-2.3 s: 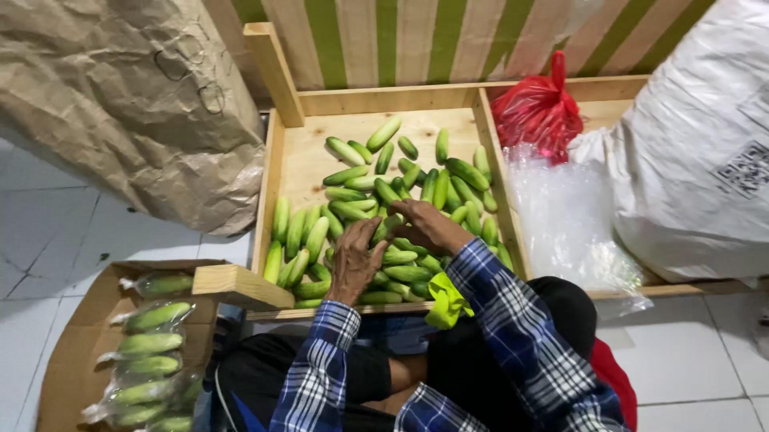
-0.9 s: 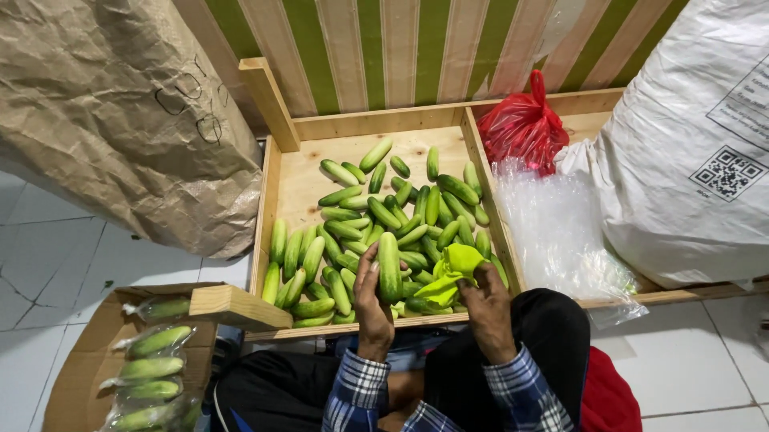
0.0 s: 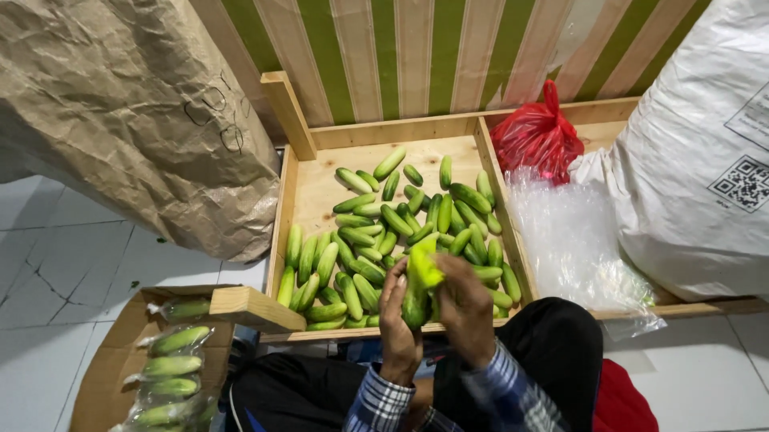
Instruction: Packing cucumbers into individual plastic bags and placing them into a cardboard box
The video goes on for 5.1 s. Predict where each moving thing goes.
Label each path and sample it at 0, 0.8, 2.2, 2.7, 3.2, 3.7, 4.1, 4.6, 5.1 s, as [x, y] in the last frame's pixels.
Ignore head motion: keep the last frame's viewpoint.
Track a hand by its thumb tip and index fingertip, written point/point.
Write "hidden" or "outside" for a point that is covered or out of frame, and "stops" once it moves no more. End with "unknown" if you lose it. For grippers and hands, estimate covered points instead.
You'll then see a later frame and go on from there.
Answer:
green cucumber: [416, 298] [406, 287] [401, 284] [403, 299] [411, 297] [412, 299] [398, 282] [408, 293] [400, 291]
neon yellow cloth: [424, 264] [399, 322] [403, 307] [409, 277] [418, 257] [419, 264] [401, 324] [417, 265] [409, 288]
left hand: [403, 280]/[410, 258] [384, 284]/[405, 261] [382, 271]/[399, 254] [391, 275]/[400, 262] [402, 273]/[408, 263] [399, 280]/[404, 260] [386, 270]/[392, 253] [397, 279]/[401, 258] [384, 275]/[396, 258]
right hand: [440, 280]/[434, 262] [420, 333]/[406, 319] [423, 321]/[415, 301] [429, 295]/[426, 275] [432, 271]/[431, 250] [434, 281]/[435, 258] [419, 342]/[413, 319] [431, 282]/[433, 259] [428, 305]/[428, 282]

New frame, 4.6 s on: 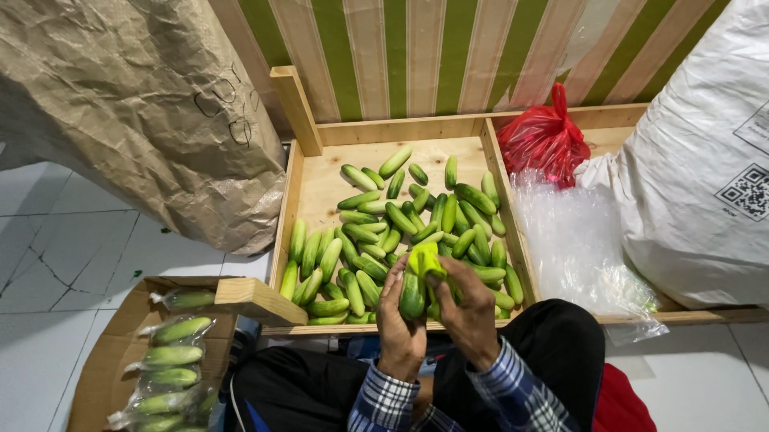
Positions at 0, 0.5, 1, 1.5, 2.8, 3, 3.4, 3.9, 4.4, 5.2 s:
green cucumber: [412, 290] [404, 287] [404, 285] [402, 294] [408, 295] [396, 286] [393, 287] [396, 286] [412, 281] [392, 282]
neon yellow cloth: [425, 260] [418, 283] [407, 327] [413, 278] [434, 269] [451, 298] [475, 323] [463, 316] [460, 331] [460, 331]
left hand: [402, 276]/[406, 255] [389, 271]/[401, 255] [389, 280]/[401, 263] [389, 276]/[397, 261] [396, 281]/[407, 265] [382, 276]/[396, 262] [379, 276]/[395, 260] [384, 275]/[401, 262] [401, 268]/[414, 254] [378, 269]/[396, 256]
right hand: [435, 280]/[439, 257] [433, 302]/[433, 279] [421, 343]/[419, 319] [424, 301]/[426, 277] [443, 283]/[441, 268] [462, 300]/[459, 290] [487, 324]/[491, 307] [446, 331]/[453, 322] [491, 273]/[495, 271] [527, 224]/[536, 223]

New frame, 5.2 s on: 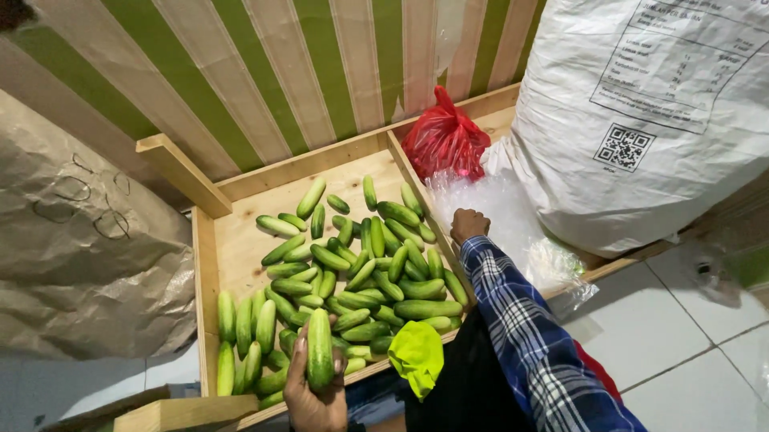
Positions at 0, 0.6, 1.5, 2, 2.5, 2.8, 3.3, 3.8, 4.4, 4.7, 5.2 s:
green cucumber: [320, 349] [325, 348] [317, 347] [326, 341] [336, 338] [354, 309] [337, 329] [356, 313] [354, 320] [353, 335] [337, 340]
small clear plastic bag: [487, 218] [470, 212] [324, 268] [301, 273] [305, 272] [304, 288] [310, 322] [306, 328] [311, 335] stops
left hand: [299, 342]/[318, 317] [305, 341]/[324, 316] [299, 338]/[315, 316] [303, 339]/[306, 322] [319, 332]/[322, 318] [300, 342]/[305, 327] [314, 336]/[312, 337] [308, 348]/[303, 338] [307, 345]/[307, 340] [304, 339]/[303, 334] [305, 332]/[305, 328]
right hand: [453, 225]/[461, 221] [449, 201]/[446, 191] [351, 307]/[326, 304] [318, 345]/[324, 330] [329, 340]/[328, 332] [355, 314]/[357, 303] [321, 354]/[327, 321] [339, 331]/[349, 316] [341, 344]/[343, 324] [355, 333]/[341, 321] [347, 355]/[328, 329]

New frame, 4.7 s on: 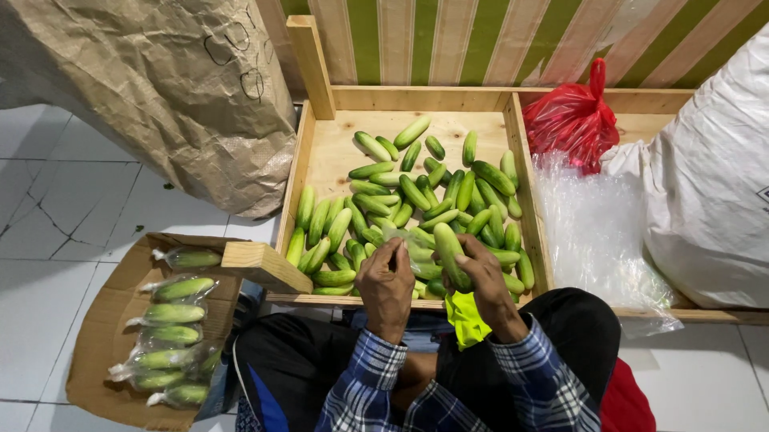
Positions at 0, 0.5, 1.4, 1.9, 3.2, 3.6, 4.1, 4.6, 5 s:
green cucumber: [452, 256] [441, 252] [433, 239] [425, 239] [437, 246] [432, 265] [443, 240] [455, 262] [447, 254]
small clear plastic bag: [411, 245] [411, 245] [421, 237] [421, 236] [441, 238] [436, 253] [443, 235] [454, 250] [448, 246]
left hand: [403, 242]/[403, 238] [406, 236]/[407, 234] [416, 225]/[415, 224] [410, 225]/[411, 227] [446, 229]/[439, 222] [434, 227]/[432, 227] [433, 220]/[436, 222] [452, 221]/[451, 218] [452, 212]/[452, 212]
right hand: [458, 254]/[442, 240] [443, 270]/[438, 239] [445, 250]/[422, 236] [439, 248]/[429, 242] [483, 247]/[485, 188] [456, 221]/[456, 210] [464, 209]/[464, 205] [462, 208]/[461, 206] [454, 226]/[456, 203]

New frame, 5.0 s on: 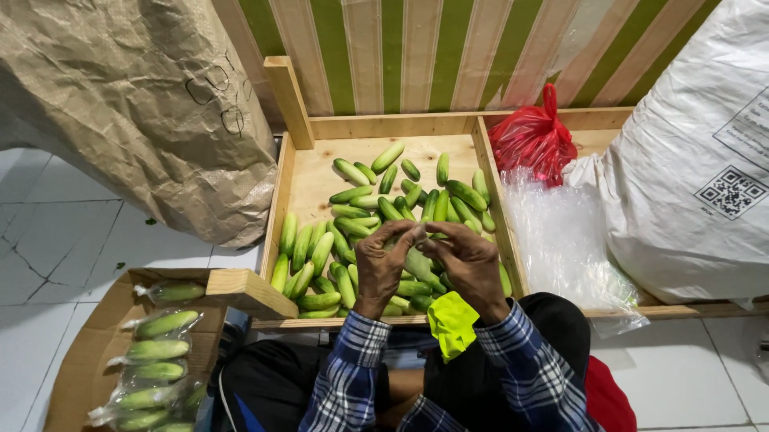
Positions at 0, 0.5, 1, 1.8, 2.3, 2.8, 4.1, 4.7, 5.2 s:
green cucumber: [421, 266] [425, 281] [424, 269] [420, 275] [422, 268] [416, 278] [414, 268] [404, 283] [402, 278]
small clear plastic bag: [421, 259] [421, 267] [424, 260] [421, 267] [423, 259] [417, 270] [415, 262] [405, 276] [403, 273]
left hand: [422, 227]/[422, 228] [422, 241]/[411, 220] [428, 228]/[424, 227] [434, 232]/[427, 228] [428, 231]/[420, 229] [426, 231]/[424, 229] [423, 238]/[416, 225] [417, 247]/[416, 228] [416, 243]/[413, 230]
right hand: [425, 240]/[425, 218] [432, 228]/[436, 224] [435, 234]/[435, 231] [431, 233]/[431, 226] [433, 235]/[428, 231] [428, 239]/[429, 226] [425, 242]/[428, 219] [411, 263]/[409, 237] [412, 253]/[414, 239]

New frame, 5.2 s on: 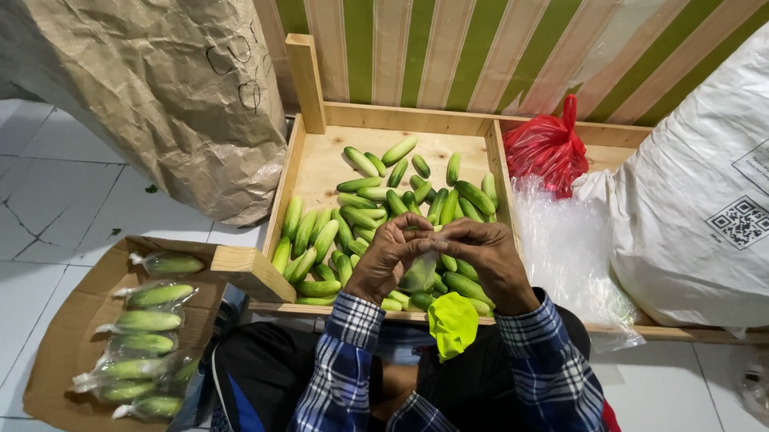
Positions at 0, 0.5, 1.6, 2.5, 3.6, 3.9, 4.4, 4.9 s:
green cucumber: [417, 274] [414, 279] [401, 236] [399, 258] [431, 274] [433, 275] [432, 270] [434, 267]
small clear plastic bag: [418, 269] [416, 272] [407, 238] [400, 260] [429, 267] [431, 268] [432, 262] [432, 260]
left hand: [434, 240]/[431, 226] [433, 236]/[424, 220] [411, 224]/[412, 232] [389, 254]/[385, 257] [420, 248]/[418, 252] [420, 248]/[420, 256] [425, 245]/[421, 244] [422, 245]/[423, 239]
right hand: [432, 249]/[435, 235] [431, 239]/[433, 228] [428, 258]/[431, 252] [400, 271]/[401, 267] [421, 241]/[426, 237] [422, 240]/[426, 235] [423, 257]/[424, 240] [431, 251]/[428, 241]

